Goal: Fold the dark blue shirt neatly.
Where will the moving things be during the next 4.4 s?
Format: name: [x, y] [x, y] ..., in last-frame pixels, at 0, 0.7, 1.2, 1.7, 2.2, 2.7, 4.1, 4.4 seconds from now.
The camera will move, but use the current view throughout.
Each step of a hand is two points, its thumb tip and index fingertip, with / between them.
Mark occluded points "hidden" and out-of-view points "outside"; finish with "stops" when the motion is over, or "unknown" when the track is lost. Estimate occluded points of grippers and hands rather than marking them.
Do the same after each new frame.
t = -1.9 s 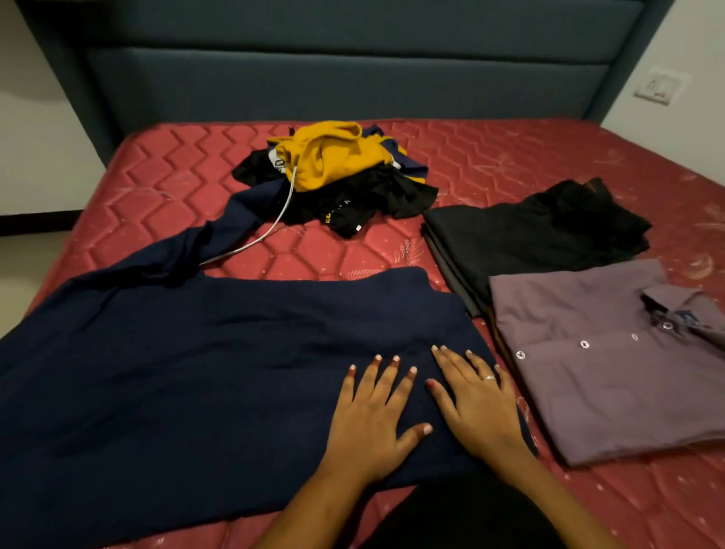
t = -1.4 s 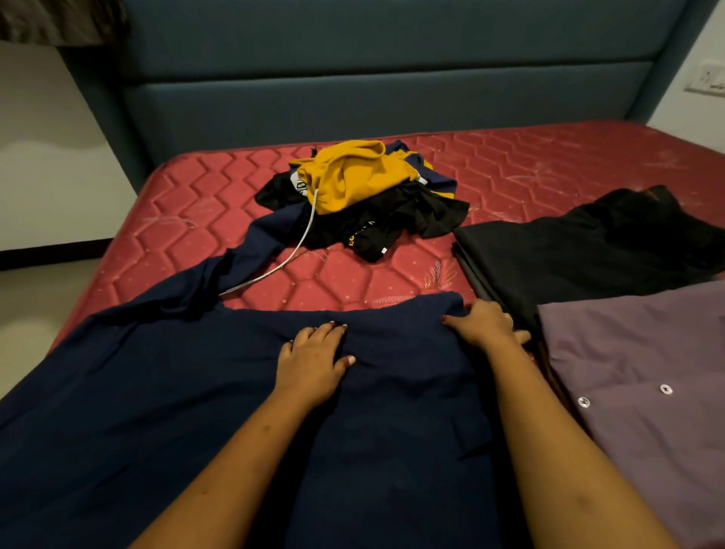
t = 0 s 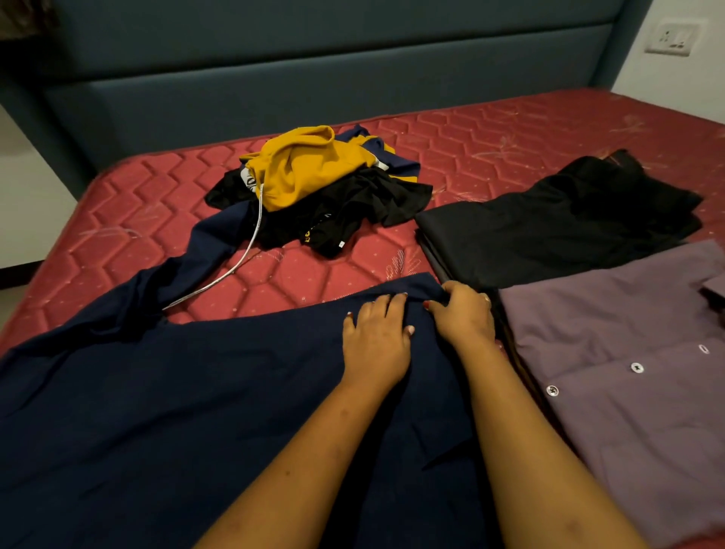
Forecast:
left hand: [409, 324]/[400, 289] [420, 324]/[399, 287] [416, 314]/[394, 287] [367, 288]/[370, 286] [410, 305]/[382, 301] [422, 325]/[409, 283] [122, 338]/[110, 299] [107, 340]/[85, 307]
right hand: [428, 300]/[436, 292] [430, 283]/[422, 252] [425, 304]/[444, 284] [430, 284]/[445, 293] [450, 306]/[459, 307] [403, 307]/[398, 284] [109, 349]/[120, 319] [164, 345]/[162, 307]

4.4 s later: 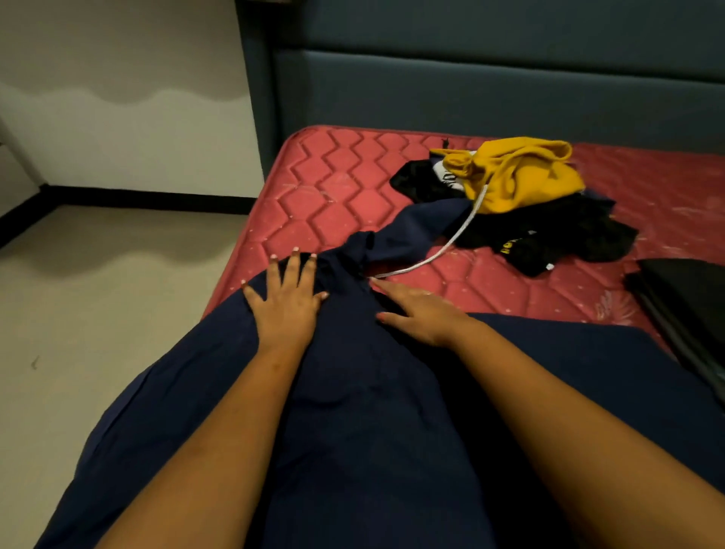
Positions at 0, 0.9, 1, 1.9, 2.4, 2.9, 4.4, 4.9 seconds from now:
dark blue long-sleeved shirt: [391, 430] [401, 431] [395, 443] [377, 454] [428, 465] [442, 484] [396, 485] [415, 499]
left hand: [323, 292]/[313, 256] [399, 334]/[409, 324] [379, 354]/[397, 337] [532, 412]/[517, 377] [565, 385]/[536, 371] [577, 417]/[572, 390] [190, 347]/[213, 342] [225, 450]/[222, 388]
right hand: [378, 314]/[375, 277] [667, 369]/[623, 352] [695, 393]/[642, 368] [694, 420]/[695, 414] outside [591, 407]/[576, 369] [328, 295]/[315, 256] [282, 397]/[318, 361]

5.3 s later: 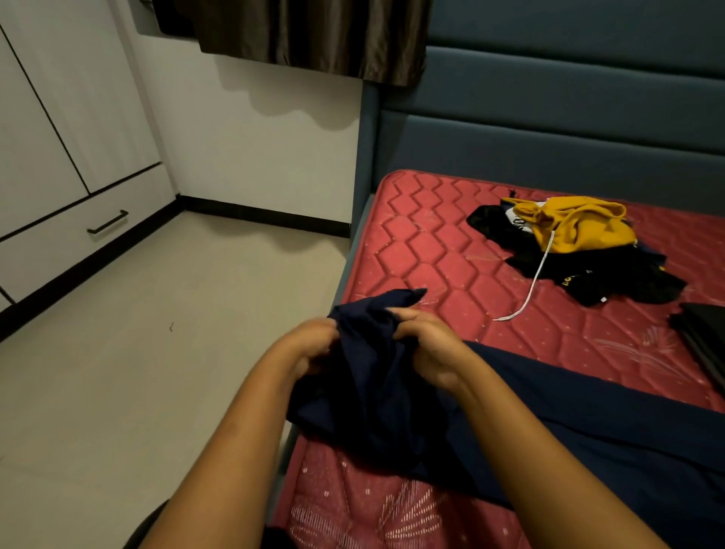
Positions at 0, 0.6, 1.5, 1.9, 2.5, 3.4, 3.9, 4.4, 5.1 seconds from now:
left hand: [336, 335]/[350, 331] [365, 326]/[353, 345] [354, 318]/[342, 276] [536, 397]/[525, 364] [606, 404]/[586, 368] [379, 319]/[371, 300] [385, 323]/[361, 302] [598, 397]/[560, 358] [595, 423]/[594, 392]
right hand: [392, 354]/[367, 343] [435, 360]/[412, 347] [521, 394]/[513, 362] [575, 411]/[575, 378] [678, 404]/[701, 391] [388, 330]/[382, 313] [419, 342]/[414, 318] [657, 399]/[657, 374] [626, 390]/[635, 355]

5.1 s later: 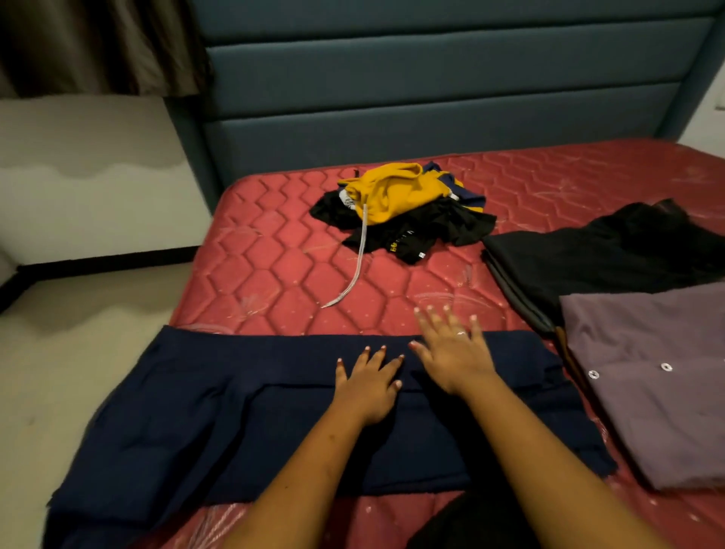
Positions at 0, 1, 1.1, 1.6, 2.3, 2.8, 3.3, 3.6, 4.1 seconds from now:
dark blue long-sleeved shirt: [328, 419] [298, 429] [305, 426] [312, 420] [307, 418] [318, 408] [326, 411] [332, 415] [335, 410]
left hand: [399, 378]/[401, 348] [70, 440]/[76, 465] [92, 476]/[106, 475] [168, 487]/[166, 456] [255, 415]/[255, 397] [285, 438]/[295, 385] [321, 442]/[352, 369] [329, 424]/[357, 362] [352, 410]/[365, 379]
right hand: [412, 339]/[420, 304] [173, 395]/[157, 390] [220, 382]/[200, 383] [239, 407]/[241, 403] [395, 388]/[388, 347] [443, 355]/[438, 323] [480, 363]/[519, 334] [533, 335]/[519, 304] [444, 356]/[433, 322]

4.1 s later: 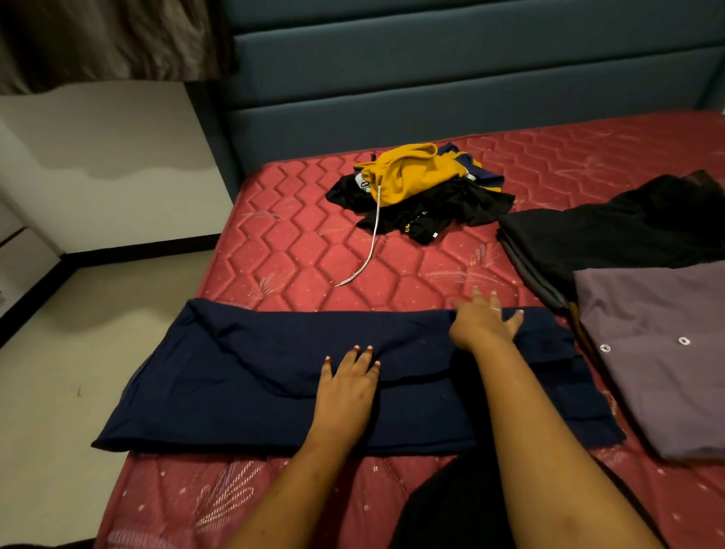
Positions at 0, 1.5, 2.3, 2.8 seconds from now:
left hand: [363, 379]/[376, 352] [263, 327]/[263, 297] [447, 340]/[436, 318] [456, 348]/[443, 328]
right hand: [453, 330]/[443, 298] [369, 311]/[385, 306] [496, 303]/[488, 288] [480, 332]/[493, 305]

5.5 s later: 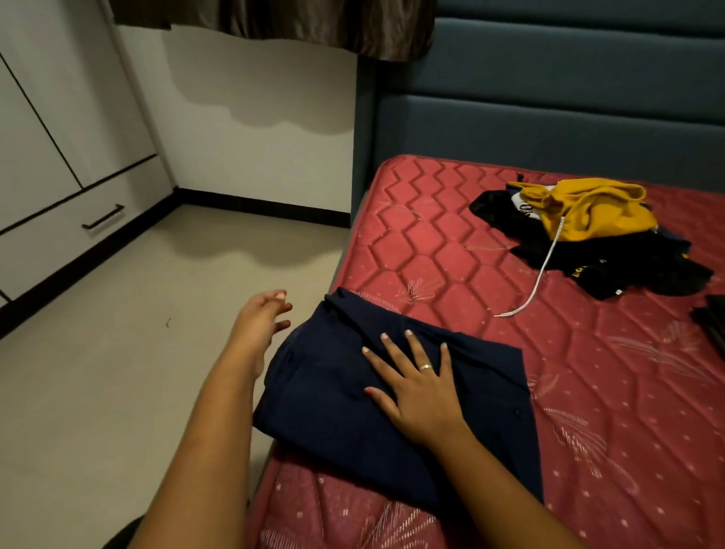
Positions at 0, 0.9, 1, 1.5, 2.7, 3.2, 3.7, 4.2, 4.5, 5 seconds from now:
left hand: [287, 296]/[293, 291] [346, 338]/[343, 323] [347, 337]/[345, 321] [349, 327]/[345, 335] [323, 329]/[335, 324] [342, 376]/[350, 310] [325, 354]/[345, 305] [328, 344]/[341, 330] [450, 400]/[431, 371] [532, 398]/[490, 366]
right hand: [368, 382]/[370, 352] [366, 326]/[362, 300] [373, 322]/[366, 300] [373, 338]/[363, 310] [358, 351]/[367, 312] [335, 337]/[338, 310] [337, 331]/[335, 313] [391, 338]/[381, 314] [547, 384]/[535, 364] [508, 359]/[515, 362]

